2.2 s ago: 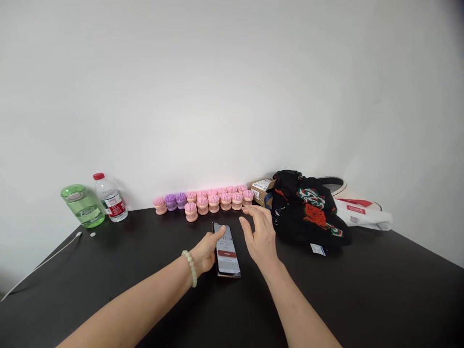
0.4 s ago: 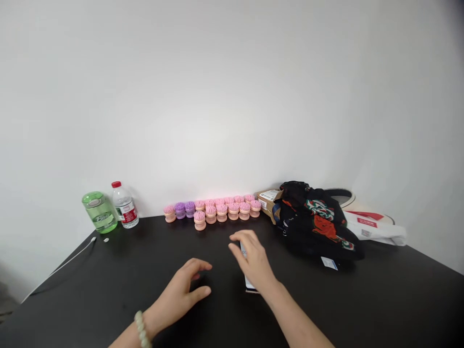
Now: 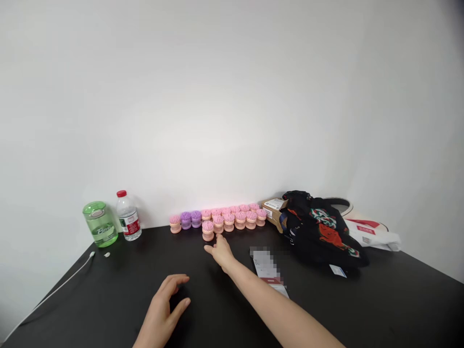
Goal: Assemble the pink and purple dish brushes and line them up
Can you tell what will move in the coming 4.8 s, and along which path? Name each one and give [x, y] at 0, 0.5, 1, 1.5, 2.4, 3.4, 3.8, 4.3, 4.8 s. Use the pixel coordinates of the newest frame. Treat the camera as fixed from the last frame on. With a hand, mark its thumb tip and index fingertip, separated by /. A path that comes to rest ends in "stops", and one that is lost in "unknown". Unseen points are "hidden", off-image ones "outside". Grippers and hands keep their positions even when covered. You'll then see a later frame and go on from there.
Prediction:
pink bristle brush head: [208, 226] [194, 232] [189, 278] [191, 282] [176, 272] [180, 276] [182, 277] [198, 295] [195, 297]
clear plastic brush body: [208, 234] [194, 242] [175, 290] [176, 291] [164, 282] [168, 286] [170, 286] [182, 298] [180, 302]
peach brush cap: [208, 238] [198, 252] [184, 270] [166, 295] [154, 286] [159, 289] [161, 290] [172, 300] [169, 301]
left hand: [187, 294]/[190, 280] [176, 286]/[173, 268] [184, 296]/[183, 277] [182, 290]/[179, 288] [167, 276]/[167, 275] [171, 279]/[172, 276] [174, 281]/[175, 278] [192, 313]/[183, 289] [185, 291]/[184, 304]

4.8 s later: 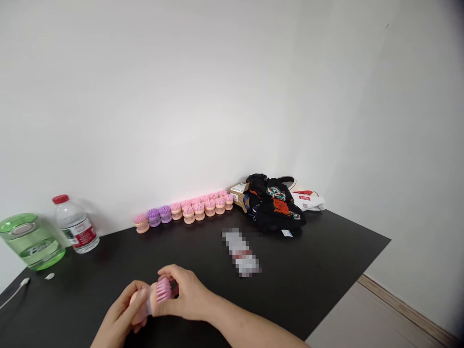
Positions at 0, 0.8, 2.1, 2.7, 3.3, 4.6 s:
pink bristle brush head: [162, 292] [165, 292] [179, 268] [179, 268] [163, 285] hidden
clear plastic brush body: [146, 303] [149, 303] [146, 299] [141, 290] hidden hidden
peach brush cap: [136, 305] [139, 305] [159, 300] [193, 247] [183, 272] [50, 295]
left hand: [150, 289]/[151, 303] [158, 294]/[151, 307] [155, 305]/[152, 283] [146, 287]/[142, 278] [164, 309]/[162, 266] [58, 297]/[56, 289]
right hand: [151, 317]/[154, 277] [153, 320]/[156, 288] [144, 333]/[151, 291] [194, 257]/[191, 240] [184, 287]/[176, 263] [191, 247]/[186, 232]

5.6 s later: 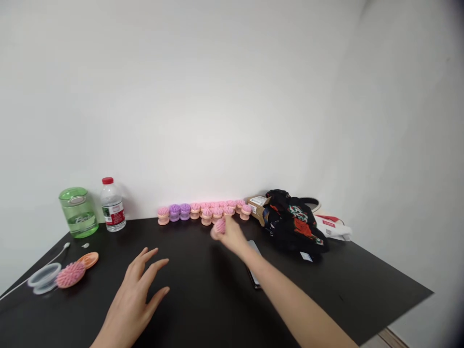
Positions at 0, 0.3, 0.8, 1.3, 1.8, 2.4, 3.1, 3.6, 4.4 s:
pink bristle brush head: [220, 227] [177, 276] [173, 287] [178, 288] [179, 291] [190, 273] [188, 280] [186, 286] [153, 288]
clear plastic brush body: [188, 262] [163, 284] [158, 295] [163, 296] [164, 298] [148, 286] [163, 291] [147, 287] hidden
peach brush cap: hidden hidden [152, 300] [156, 300] [157, 302] [150, 298] [175, 293] [195, 269] [171, 285]
left hand: [163, 280]/[167, 261] [173, 289]/[169, 272] [170, 299]/[162, 292] [170, 301]/[165, 295] [172, 306]/[167, 294] [157, 293]/[155, 278] [171, 300]/[165, 284] [153, 280]/[149, 280] [153, 291]/[156, 273]
right hand: [213, 230]/[218, 221] [167, 296]/[174, 261] [166, 323]/[166, 266] [168, 315]/[170, 270] [167, 316]/[169, 280] [183, 291]/[183, 263] [168, 305]/[168, 282] [190, 273]/[193, 259] [168, 293]/[160, 277]

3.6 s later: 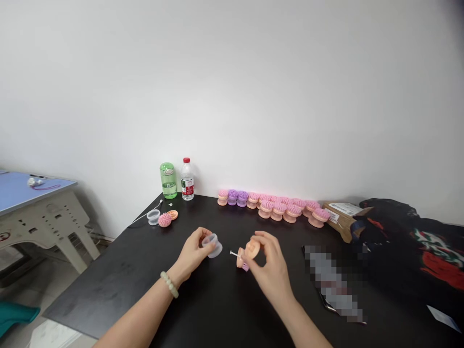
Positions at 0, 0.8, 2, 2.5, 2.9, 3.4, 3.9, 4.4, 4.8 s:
pink bristle brush head: [243, 259] [215, 249] [177, 220] stops
clear plastic brush body: [212, 246] hidden [166, 234] stops
peach brush cap: [252, 249] [228, 252] [189, 221] stops
pink bristle brush head: [294, 210] [294, 210] hidden [265, 233] [235, 248] [229, 248] [233, 252] [240, 253] [236, 244]
clear plastic brush body: [291, 217] [291, 217] hidden hidden [222, 252] [216, 249] [219, 252] [215, 260] [217, 241]
peach brush cap: [289, 219] [289, 219] hidden hidden hidden [212, 250] [215, 253] [210, 260] [222, 251]
left hand: [217, 242]/[212, 241] [213, 251]/[216, 239] [195, 236]/[199, 223] [207, 242]/[210, 231] [230, 256]/[226, 250] [225, 257]/[219, 248] [225, 259]/[222, 253] [219, 267]/[221, 257] [221, 244]/[221, 230]
right hand: [248, 250]/[251, 239] [224, 259]/[218, 243] unknown

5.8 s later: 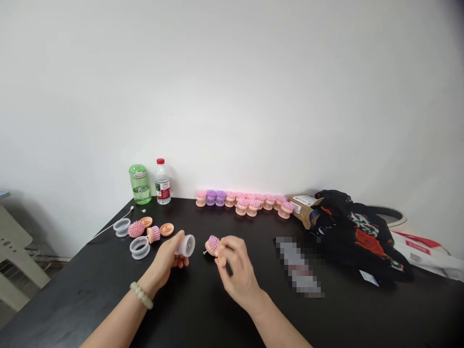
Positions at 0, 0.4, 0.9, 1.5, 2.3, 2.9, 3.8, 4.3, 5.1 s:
pink bristle brush head: [212, 245] [212, 245] [189, 238] [175, 224] [169, 221] stops
clear plastic brush body: [186, 246] [181, 253] hidden hidden [160, 235] stops
peach brush cap: [220, 252] [229, 245] [196, 245] [184, 228] [181, 222] stops
pink bristle brush head: [254, 205] [254, 205] [254, 205] [254, 205] [244, 218] [225, 229] [212, 258] [210, 255] [222, 253]
clear plastic brush body: [252, 211] [252, 211] [252, 211] [252, 211] hidden hidden [200, 260] [199, 255] [199, 256]
peach brush cap: [252, 214] [252, 214] [252, 214] [252, 214] hidden hidden hidden hidden [190, 256]
left hand: [186, 230]/[187, 249] [186, 259]/[191, 237] [187, 244]/[192, 231] [178, 232]/[176, 218] [195, 252]/[197, 235] [196, 252]/[200, 229] [208, 272]/[203, 252] [204, 264]/[205, 252] [204, 267]/[200, 250]
right hand: [220, 256]/[216, 251] [229, 252]/[230, 242] [195, 253]/[194, 234] [187, 234]/[187, 212] [248, 219]/[248, 211] [225, 224]/[227, 223] [210, 266]/[211, 253] [209, 269]/[210, 240] [223, 257]/[213, 246]

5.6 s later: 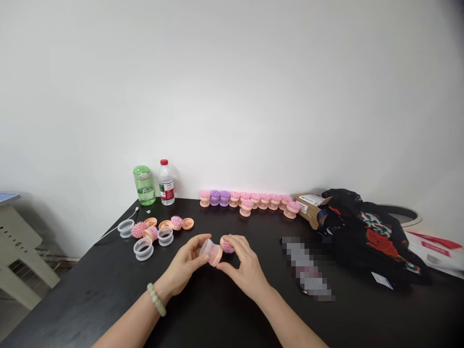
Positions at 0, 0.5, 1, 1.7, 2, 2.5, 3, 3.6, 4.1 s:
pink bristle brush head: [228, 246] [228, 246] [228, 246] [185, 248] [174, 237] [172, 226] [168, 227] [163, 229] [165, 231]
clear plastic brush body: [207, 251] [209, 257] [186, 253] [173, 258] [167, 244] [158, 224] [154, 231] [148, 240] [148, 240]
peach brush cap: [215, 255] [220, 261] [241, 241] hidden hidden hidden [174, 240] stops
pink dish brush: [246, 208] [246, 208] [246, 208] [246, 208] [246, 208] [246, 208] [246, 208] [239, 212] [215, 259]
left hand: [211, 255]/[211, 237] [209, 244]/[205, 255] [190, 260]/[194, 239] [175, 253]/[173, 224] [168, 244]/[169, 227] [158, 242]/[161, 224] [168, 243]/[183, 224] [185, 241]/[186, 235] [210, 265]/[209, 259]
right hand: [218, 261]/[221, 238] [216, 267]/[214, 258] [240, 239]/[240, 239] [179, 267]/[190, 227] [170, 249]/[178, 218] [174, 234]/[178, 218] [196, 233]/[198, 219] [236, 211]/[238, 203] [216, 271]/[217, 249]

